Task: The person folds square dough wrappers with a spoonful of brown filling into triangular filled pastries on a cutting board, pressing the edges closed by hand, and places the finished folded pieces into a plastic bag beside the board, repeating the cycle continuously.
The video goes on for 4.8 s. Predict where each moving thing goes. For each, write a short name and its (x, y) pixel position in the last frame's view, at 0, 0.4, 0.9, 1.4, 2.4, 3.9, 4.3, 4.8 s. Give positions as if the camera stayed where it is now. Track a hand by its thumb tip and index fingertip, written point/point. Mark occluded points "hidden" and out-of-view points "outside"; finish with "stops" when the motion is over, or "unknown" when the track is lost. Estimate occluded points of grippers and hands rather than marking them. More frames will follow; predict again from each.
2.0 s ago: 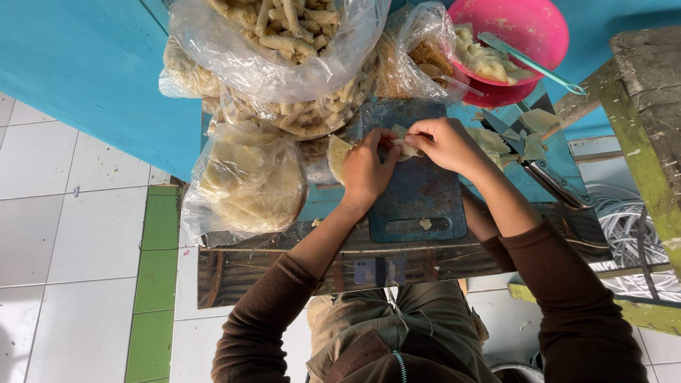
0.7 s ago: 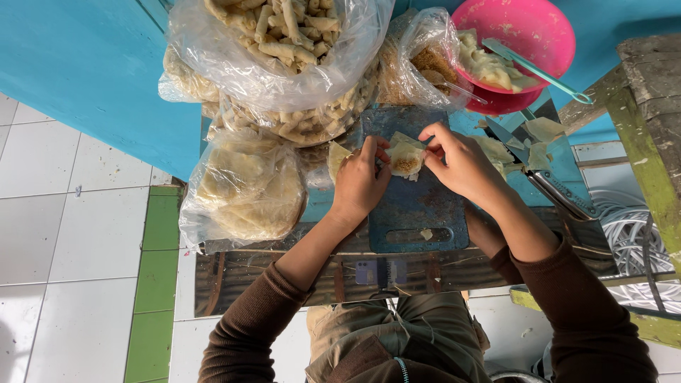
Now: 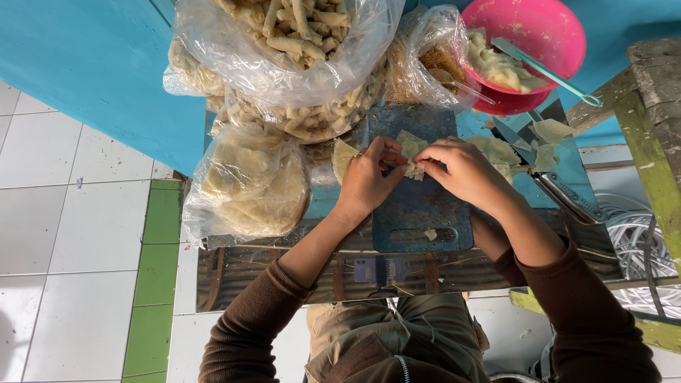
thin dough wrapper: (412, 157) (412, 158) (410, 157) (418, 158) (445, 182) stops
left hand: (403, 168)/(394, 150) (397, 152)/(386, 148) (391, 150)/(382, 140) (389, 149)/(385, 144) (421, 178)/(406, 168) (402, 168)/(387, 154) (426, 187)/(418, 179) (417, 182)/(420, 171)
right hand: (422, 165)/(419, 158) (427, 150)/(435, 147) (432, 156)/(431, 153) (445, 161)/(442, 158) (467, 184)/(469, 180) (448, 149)/(419, 129) (467, 176)/(474, 168) (469, 194)/(475, 184)

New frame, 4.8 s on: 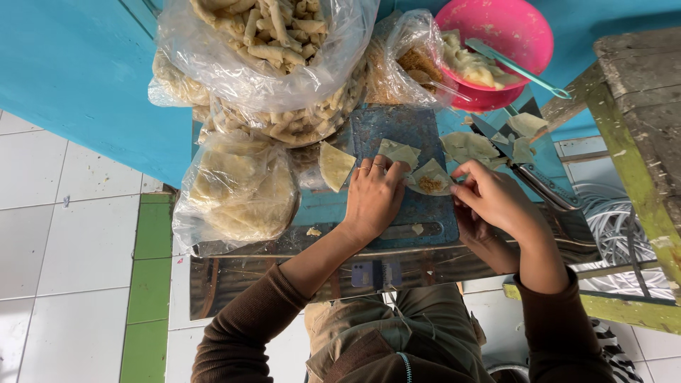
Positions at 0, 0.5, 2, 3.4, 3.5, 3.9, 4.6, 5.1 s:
thin dough wrapper: (430, 180) (432, 179) (433, 205) (434, 193) (434, 194) (434, 195) (436, 193) (431, 185)
left hand: (403, 180)/(405, 169) (409, 183)/(414, 171) (414, 205)/(416, 191) (425, 203)/(423, 177) (425, 203)/(420, 181) (426, 209)/(426, 197) (429, 199)/(425, 194) (426, 176)/(417, 164)
right hand: (453, 190)/(459, 180) (453, 188)/(460, 180) (454, 207)/(468, 192) (434, 199)/(449, 184) (436, 201)/(447, 189) (438, 211)/(439, 202) (442, 203)/(446, 197) (453, 204)/(445, 184)

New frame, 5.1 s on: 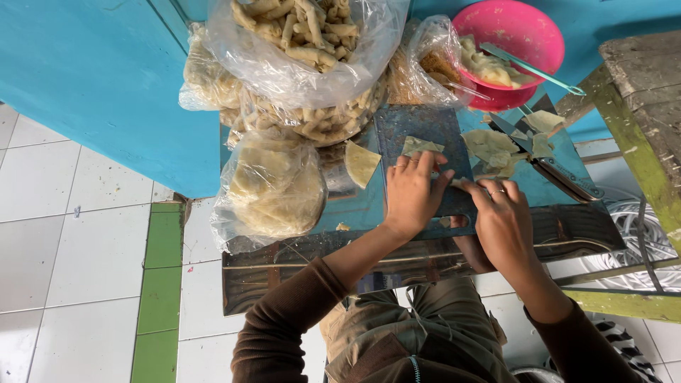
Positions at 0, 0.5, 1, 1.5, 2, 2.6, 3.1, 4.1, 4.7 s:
thin dough wrapper: (455, 182) (463, 163) hidden hidden hidden hidden hidden hidden hidden
small clear plastic spoon: (466, 89) (466, 89) (459, 89) (453, 88) (457, 82) (459, 72) (439, 142) (432, 156) (459, 86)
left hand: (448, 174)/(439, 162) (398, 156)/(383, 146) (405, 159)/(395, 156) (409, 157)/(391, 146) (397, 155)/(384, 143) (407, 163)/(389, 143) (408, 166)/(388, 144) (417, 172)/(389, 145) (392, 160)/(385, 138)
right hand: (475, 201)/(467, 182) (474, 169)/(473, 151) (408, 20)/(408, 4) (458, 94)/(463, 88) (462, 87)/(467, 84) (474, 81)/(476, 74) (462, 148)/(460, 141) (455, 153)/(454, 147) (459, 92)/(466, 84)

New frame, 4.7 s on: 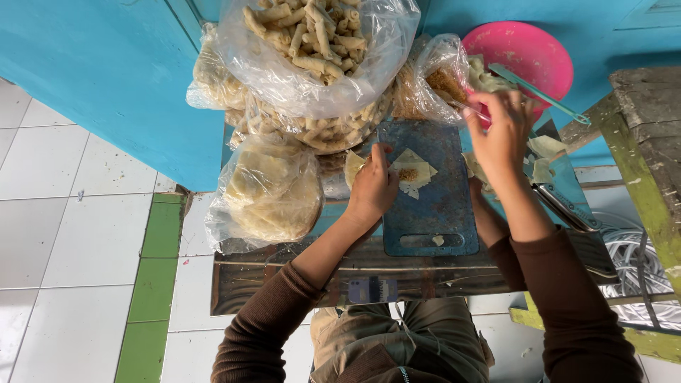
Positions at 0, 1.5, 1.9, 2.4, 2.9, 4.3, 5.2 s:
stack of dough wrappers: (353, 167) (353, 167) (353, 167) (353, 167) hidden (373, 176) (410, 165)
left hand: (392, 172)/(387, 149) (402, 174)/(398, 167) (399, 172)/(398, 167) (403, 169)/(395, 166) (403, 169)/(399, 165) (358, 178)/(362, 163) (412, 159)/(402, 152)
right hand: (464, 111)/(471, 104) (409, 175)/(411, 167) (410, 181)/(411, 171) (409, 170)/(417, 163) (412, 169)/(415, 164) (433, 172)/(410, 149) (433, 22)/(445, 18)

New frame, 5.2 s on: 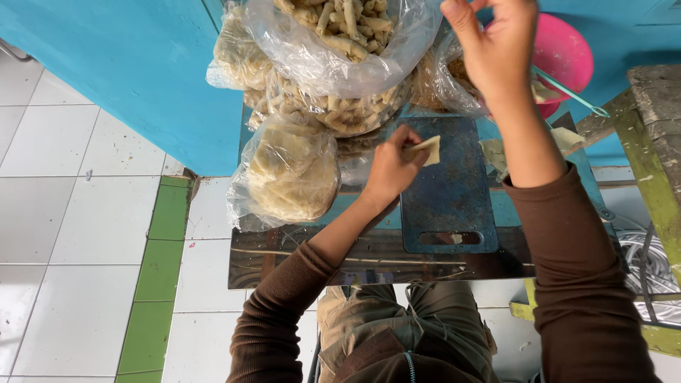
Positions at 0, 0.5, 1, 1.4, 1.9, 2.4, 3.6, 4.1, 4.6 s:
stack of dough wrappers: (427, 151) (421, 148) (426, 149) (425, 147) (430, 153) (429, 157) (413, 144) (401, 144) (396, 147)
thin dough wrapper: hidden hidden hidden hidden hidden (436, 149) (445, 132) stops
thin dough wrapper: hidden hidden hidden hidden hidden hidden (422, 149) (446, 126) (433, 145)
left hand: (426, 147)/(417, 140) (397, 127)/(427, 134) (417, 145)/(419, 130) (416, 155)/(410, 125) (418, 165)/(410, 124) (419, 167)/(413, 124) (413, 154)/(405, 136) (395, 143)/(396, 142) (387, 140)/(387, 142)
right hand: (461, 6)/(474, 2) (428, 163)/(430, 151) (431, 158)/(430, 151) (431, 159)/(431, 154) (439, 146)/(435, 145) (441, 147)/(440, 145) (428, 155)/(429, 145) (456, 134)/(453, 127) (440, 159)/(437, 151)

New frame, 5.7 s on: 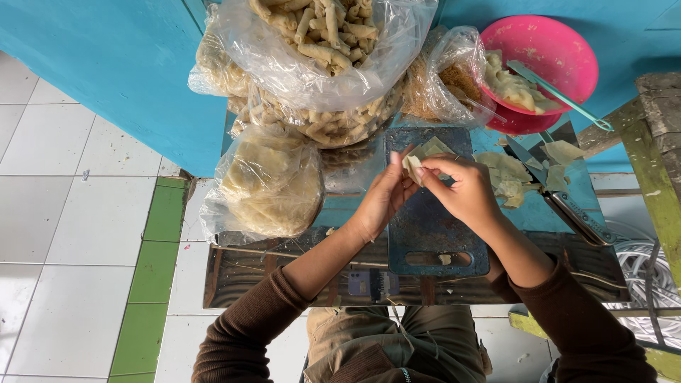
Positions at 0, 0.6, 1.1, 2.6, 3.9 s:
stack of dough wrappers: (409, 167) (401, 158) (394, 154) (433, 183) (435, 181)
thin dough wrapper: (416, 168) (472, 135) (429, 162) stops
left hand: (394, 158)/(414, 146) (385, 154)/(400, 155) (382, 153)/(392, 147) (415, 176)/(413, 166) (413, 180)/(412, 170)
right hand: (420, 173)/(421, 165) (483, 123)/(480, 120) (431, 179)/(427, 170) (442, 170)/(452, 166) (444, 183)/(452, 179)

